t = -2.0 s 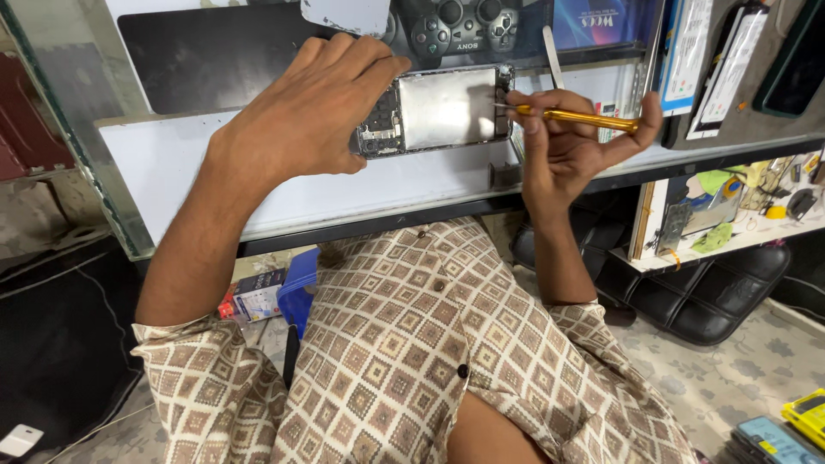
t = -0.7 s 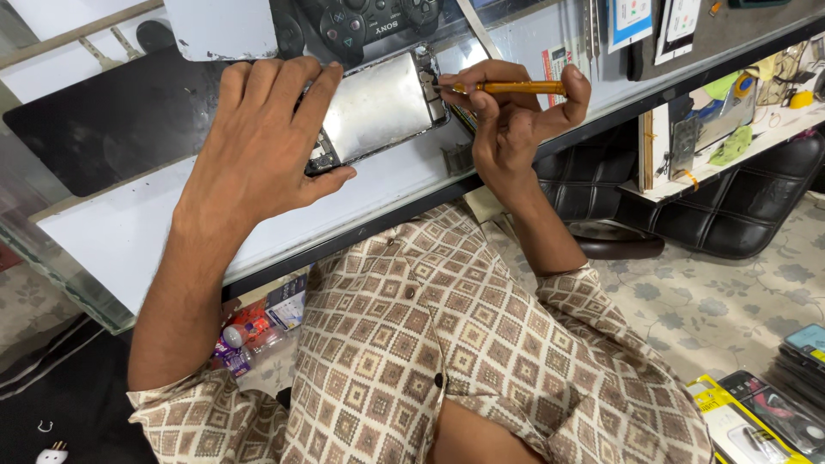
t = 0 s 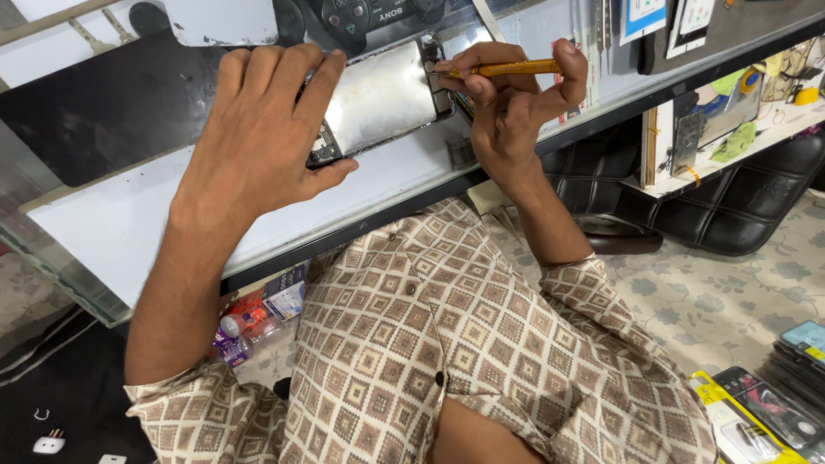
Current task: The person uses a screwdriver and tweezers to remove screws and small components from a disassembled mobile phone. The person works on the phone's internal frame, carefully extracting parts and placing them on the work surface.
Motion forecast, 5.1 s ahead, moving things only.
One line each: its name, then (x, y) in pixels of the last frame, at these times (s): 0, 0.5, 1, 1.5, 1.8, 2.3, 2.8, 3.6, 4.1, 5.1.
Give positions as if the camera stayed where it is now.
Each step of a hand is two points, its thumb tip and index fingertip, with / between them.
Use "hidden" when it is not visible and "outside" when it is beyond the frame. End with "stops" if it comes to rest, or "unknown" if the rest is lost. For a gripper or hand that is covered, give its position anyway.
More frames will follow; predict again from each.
gold precision screwdriver: (505, 68) (500, 67) (521, 51) (545, 32) (498, 66) (505, 67) (493, 62) (484, 59) (479, 56) (477, 58)
right hand: (475, 69)/(533, 62) (477, 72)/(532, 50) (450, 80)/(486, 76) (521, 35)/(531, 22) (493, 77)/(500, 72) (498, 67)/(493, 60) (479, 68)/(474, 58) (470, 86)/(459, 62) (464, 82)/(457, 55) (475, 95)/(472, 59)

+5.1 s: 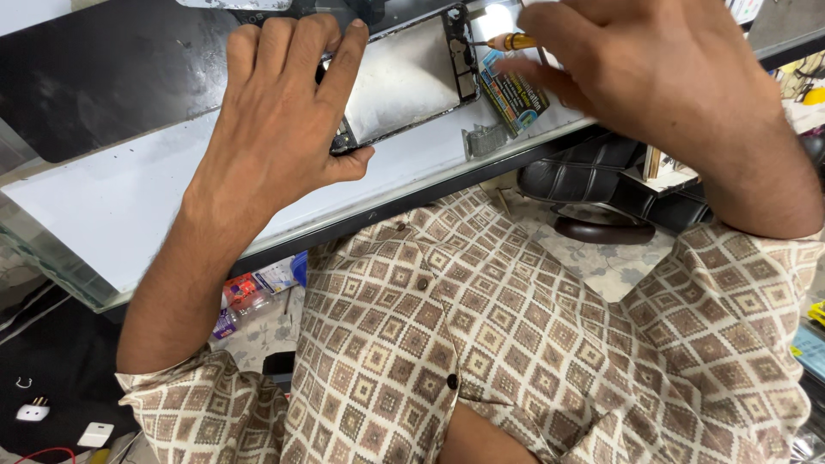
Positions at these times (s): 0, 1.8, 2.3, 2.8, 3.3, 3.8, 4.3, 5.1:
gold precision screwdriver: (528, 41) (545, 54) (557, 66) (555, 66) (549, 66) (511, 66) (509, 72) (526, 69)
right hand: (521, 83)/(523, 42) (550, 57)/(542, 57) (553, 67)/(546, 72) (548, 66)/(541, 68) (547, 69)/(540, 69) (534, 93)/(517, 57) (529, 100)/(510, 94) (530, 100)/(527, 69)

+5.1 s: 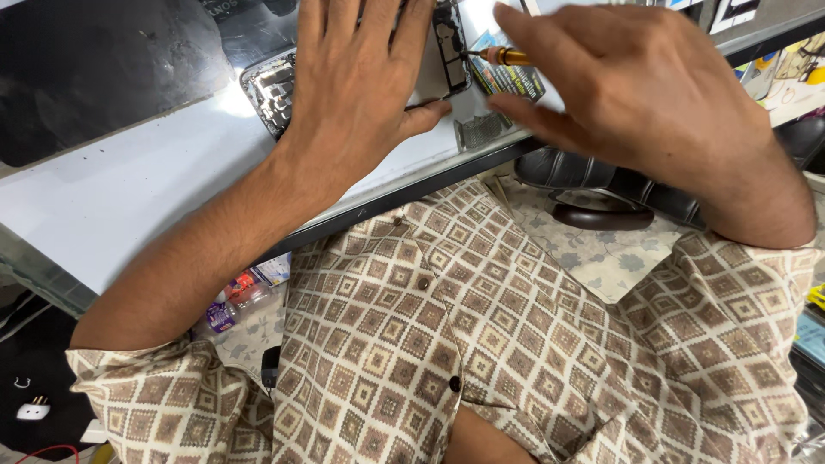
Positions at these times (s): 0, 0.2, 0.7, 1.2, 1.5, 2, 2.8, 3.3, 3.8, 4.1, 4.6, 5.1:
gold precision screwdriver: (522, 58) (501, 59) (530, 55) (537, 65) (513, 60) (570, 56) (653, 47) (581, 29) (542, 8) (540, 23) (531, 28) (507, 30)
left hand: (437, 110)/outside (439, 111)/outside (440, 113)/outside (440, 113)/outside (441, 113)/outside (444, 114)/(423, 2) (461, 52)/(448, 55) (454, 56)/(468, 51) (445, 98)/(444, 76) (421, 99)/(411, 85) (402, 124)/(393, 104) (374, 139)/(369, 125)
right hand: (526, 92)/(523, 58) (513, 81)/(518, 54) (516, 92)/(512, 54) (508, 81)/(507, 67) (523, 78)/(523, 64) (561, 64)/(572, 54) (659, 84)/(657, 49) (492, 71)/(530, 81) (453, 81)/(507, 70) (438, 87)/(499, 84) (420, 103)/(482, 93) (401, 116)/(459, 104)

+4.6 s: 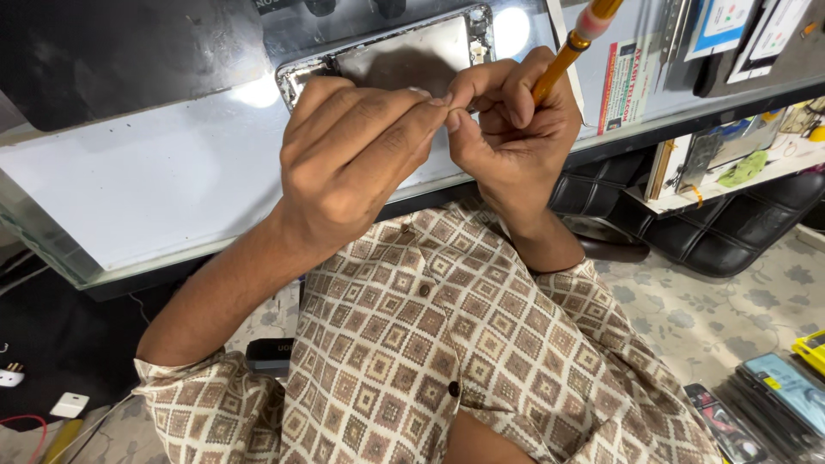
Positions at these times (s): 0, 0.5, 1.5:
gold precision screwdriver: (567, 54) (548, 53) (660, 64)
left hand: (438, 128)/(434, 107) (412, 138)/(409, 125) (363, 132)/(360, 129)
right hand: (454, 111)/(514, 108) (435, 121)/(492, 116) (517, 122)/(562, 132)

